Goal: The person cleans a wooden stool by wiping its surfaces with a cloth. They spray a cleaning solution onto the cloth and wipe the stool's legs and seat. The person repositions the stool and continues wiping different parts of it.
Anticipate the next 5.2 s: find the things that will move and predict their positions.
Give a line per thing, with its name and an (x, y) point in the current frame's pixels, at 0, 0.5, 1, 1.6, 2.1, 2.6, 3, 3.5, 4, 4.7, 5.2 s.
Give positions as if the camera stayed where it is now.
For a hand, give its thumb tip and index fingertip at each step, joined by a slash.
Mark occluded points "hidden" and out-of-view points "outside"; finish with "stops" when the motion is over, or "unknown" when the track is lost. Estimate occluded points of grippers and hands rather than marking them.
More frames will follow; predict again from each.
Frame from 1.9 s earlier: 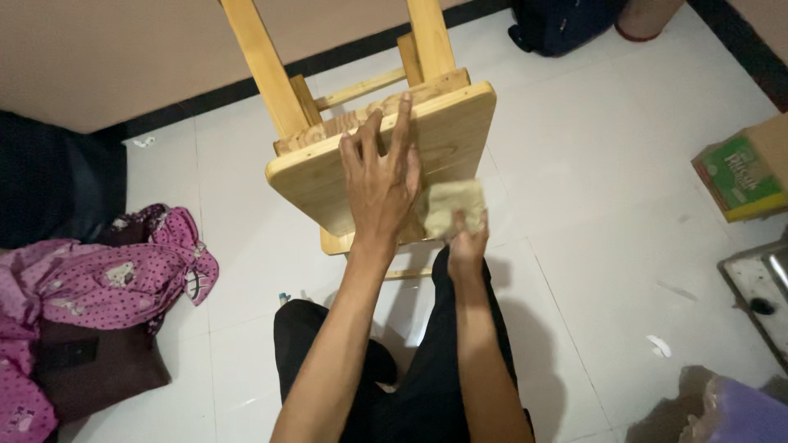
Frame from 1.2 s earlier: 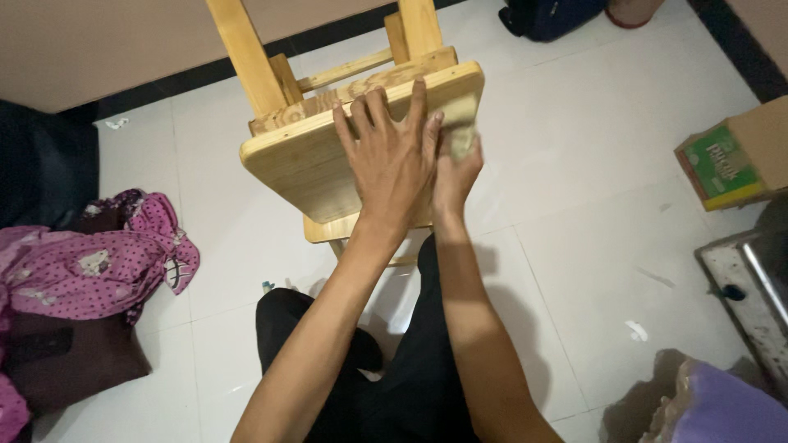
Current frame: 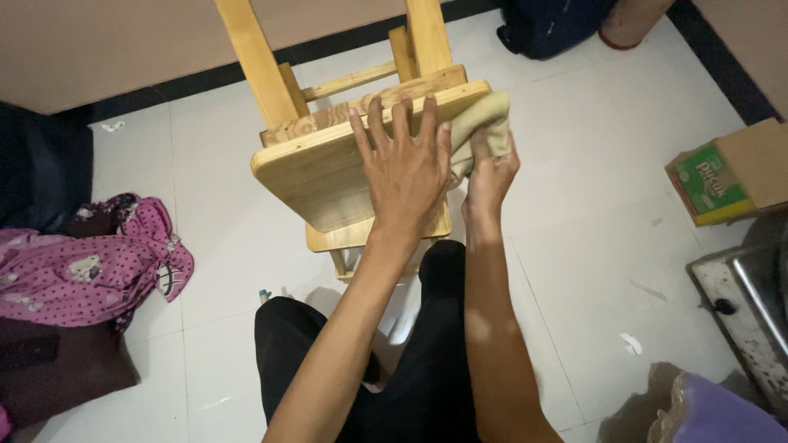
wooden stool: (359, 105) (362, 100) (346, 103) (301, 139) (301, 145) (302, 143) (295, 150) (298, 142) (297, 127) (319, 109) (316, 106)
pale yellow cloth: (480, 127) (456, 192) (479, 189) (412, 230) (359, 249) (338, 252) (369, 259) (383, 156) (350, 155) (378, 219) (397, 224)
left hand: (445, 127)/(427, 98) (442, 128)/(425, 88) (417, 148)/(416, 105) (343, 177)/(344, 161) (258, 191)/(276, 178) (232, 189)/(253, 170) (305, 174)/(299, 150) (310, 156)/(283, 105) (348, 163)/(284, 94) (325, 147)/(308, 99) (325, 145)/(306, 114)
right hand: (479, 125)/(484, 113) (451, 198)/(451, 199) (488, 189)/(483, 176) (416, 229)/(425, 227) (367, 254)/(380, 240) (353, 259)/(360, 242) (374, 260)/(376, 249) (391, 144)/(392, 127) (359, 154)/(363, 137) (389, 220)/(385, 203) (404, 219)/(405, 210)

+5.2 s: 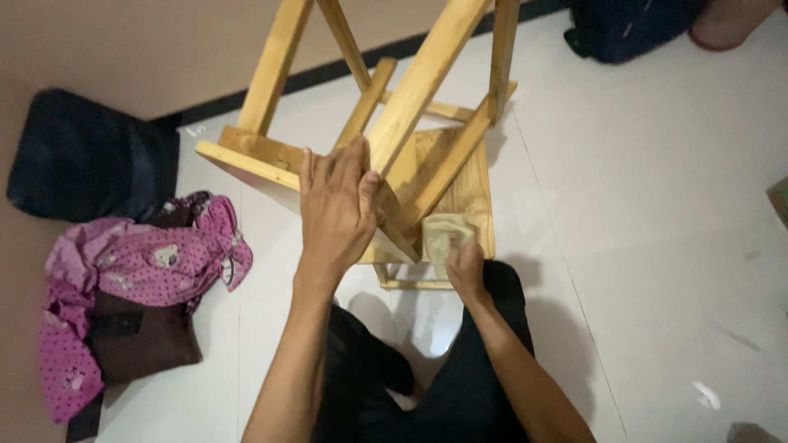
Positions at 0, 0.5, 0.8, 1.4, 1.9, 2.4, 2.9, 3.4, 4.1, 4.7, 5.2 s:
wooden stool: (369, 129) (361, 141) (356, 149) (368, 150) (378, 144) (381, 136) (383, 134) (406, 155) (426, 164) (425, 160) (394, 185)
pale yellow cloth: (446, 237) (405, 219) (423, 240) (437, 275) (447, 282) (453, 282) (450, 286) (448, 283) (450, 281) (455, 279) (498, 283)
left hand: (375, 169)/(360, 135) (350, 172)/(352, 124) (356, 176)/(352, 125) (392, 178)/(372, 143) (402, 194)/(382, 126) (462, 113)/(410, 74) (436, 89)/(424, 76) (459, 120)/(443, 98) (459, 180)/(463, 131) (467, 183)/(452, 132) (449, 223)/(422, 175)
right hand: (452, 233)/(454, 223) (407, 199)/(408, 187) (418, 225)/(432, 216) (437, 257)/(450, 256) (461, 261)/(453, 260) (468, 263)/(461, 267) (466, 262)/(453, 264) (463, 262)/(453, 262) (464, 260)/(458, 259) (467, 259)/(462, 254) (526, 255)/(501, 256)

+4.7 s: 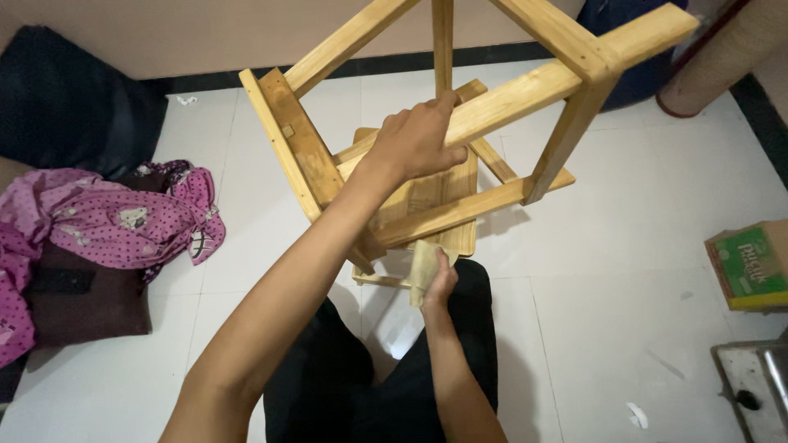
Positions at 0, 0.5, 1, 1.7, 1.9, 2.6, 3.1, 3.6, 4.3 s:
wooden stool: (421, 129) (424, 131) (461, 126) (474, 124) (470, 125) (469, 115) (473, 122) (446, 140) (446, 140)
pale yellow cloth: (427, 268) (468, 268) (478, 195) (426, 195) (412, 205) (403, 198) (395, 201) (362, 252) (286, 269)
left hand: (456, 154)/(448, 109) (440, 177)/(424, 125) (359, 290)/(295, 261) (317, 251)/(298, 223) (308, 245)/(295, 216) (304, 228)/(297, 212) (306, 228)/(298, 209) (239, 277)/(247, 271) (278, 296)/(257, 299)
right hand: (442, 249)/(436, 246) (497, 244)/(475, 244) (493, 133)/(446, 146) (430, 147)/(417, 163) (419, 154)/(407, 171) (402, 145)/(400, 151) (398, 154)/(396, 161) (368, 222)/(354, 232) (284, 253)/(285, 256)

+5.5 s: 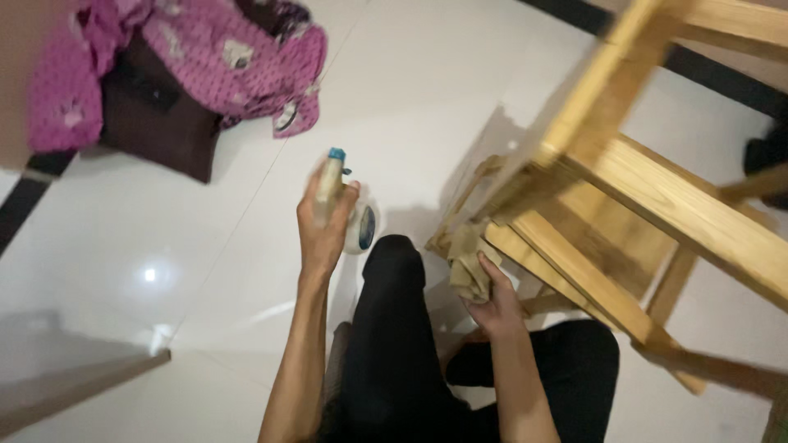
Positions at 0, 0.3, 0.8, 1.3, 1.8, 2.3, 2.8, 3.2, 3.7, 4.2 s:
pale yellow cloth: (469, 262) (548, 292) (639, 316) (632, 309) (630, 310) (618, 305) (623, 307) (610, 308) (486, 308) (286, 246)
small spray bottle with blue nozzle: (330, 182) (528, 296) (727, 423) (706, 407) (698, 408) (670, 390) (651, 401) (646, 400) (454, 395) (199, 289)
left hand: (348, 188)/(334, 164) (509, 277)/(516, 251) (662, 380)/(654, 361) (650, 370)/(631, 349) (647, 377)/(633, 352) (629, 366)/(613, 341) (624, 382)/(603, 366) (618, 379)/(616, 352) (469, 359)/(462, 314) (243, 282)/(219, 264)
right hand: (483, 253)/(471, 249) (568, 293)/(558, 277) (655, 330)/(642, 294) (653, 323)/(637, 291) (648, 325)/(637, 292) (635, 319)/(621, 286) (643, 322)/(625, 288) (627, 320)/(615, 286) (498, 318)/(471, 286) (294, 248)/(282, 238)

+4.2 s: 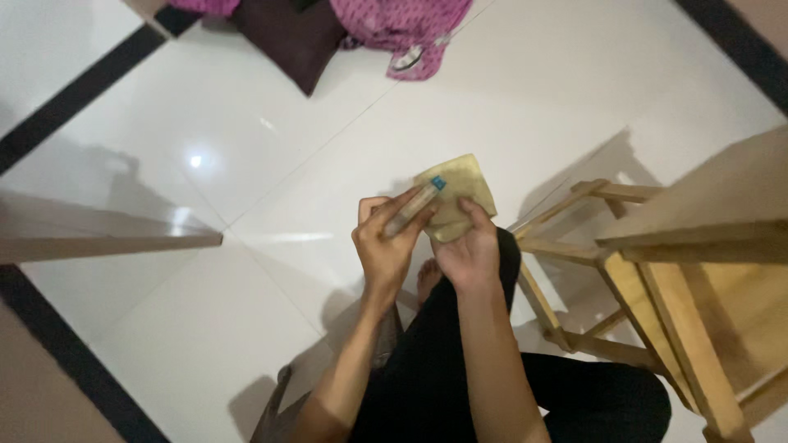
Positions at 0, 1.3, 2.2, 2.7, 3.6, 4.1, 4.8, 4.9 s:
wooden stool: (714, 277) (714, 277) (714, 277) outside outside outside outside outside
pale yellow cloth: (456, 194) (443, 192) (681, 280) outside outside outside outside outside
small spray bottle with blue nozzle: (415, 206) (387, 195) (396, 205) stops
left hand: (431, 213)/(418, 189) (387, 203)/(378, 189) (647, 266)/(647, 238) outside outside outside outside outside
right hand: (466, 199)/(453, 186) (453, 191)/(449, 184) (700, 292)/(695, 266) outside outside outside outside outside

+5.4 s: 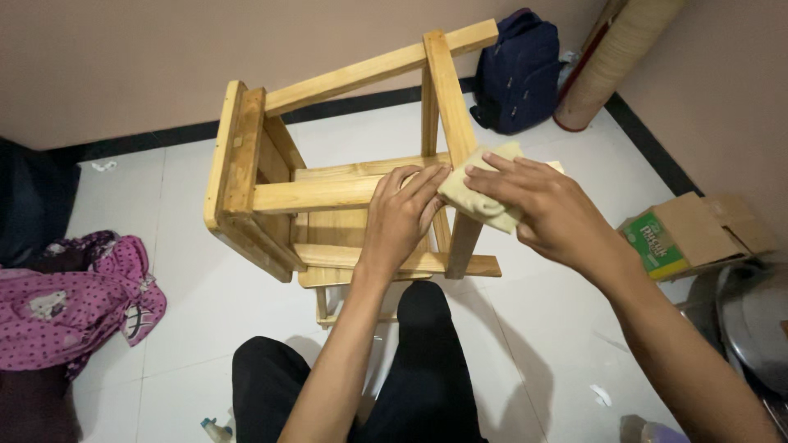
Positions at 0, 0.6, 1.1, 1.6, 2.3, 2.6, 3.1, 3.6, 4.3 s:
wooden stool: (355, 172) (360, 176) (349, 175) (358, 170) (412, 168) stops
pale yellow cloth: (485, 187) (544, 162) (571, 201) (559, 206) (416, 268) (363, 256) (361, 264) (353, 266) (225, 334)
left hand: (445, 202)/(444, 170) (451, 196)/(447, 163) (450, 197)/(445, 162) (455, 195)/(447, 162) (319, 277)/(315, 254) (329, 287)/(323, 255) (325, 285)/(321, 258) (325, 284)/(319, 259) (212, 339)/(215, 321)
right hand: (515, 212)/(472, 186) (566, 175)/(530, 159) (597, 228)/(557, 203) (559, 235)/(559, 202) (414, 276)/(419, 257) (362, 265)/(359, 237) (371, 290)/(345, 263) (360, 289)/(336, 264) (234, 326)/(225, 305)

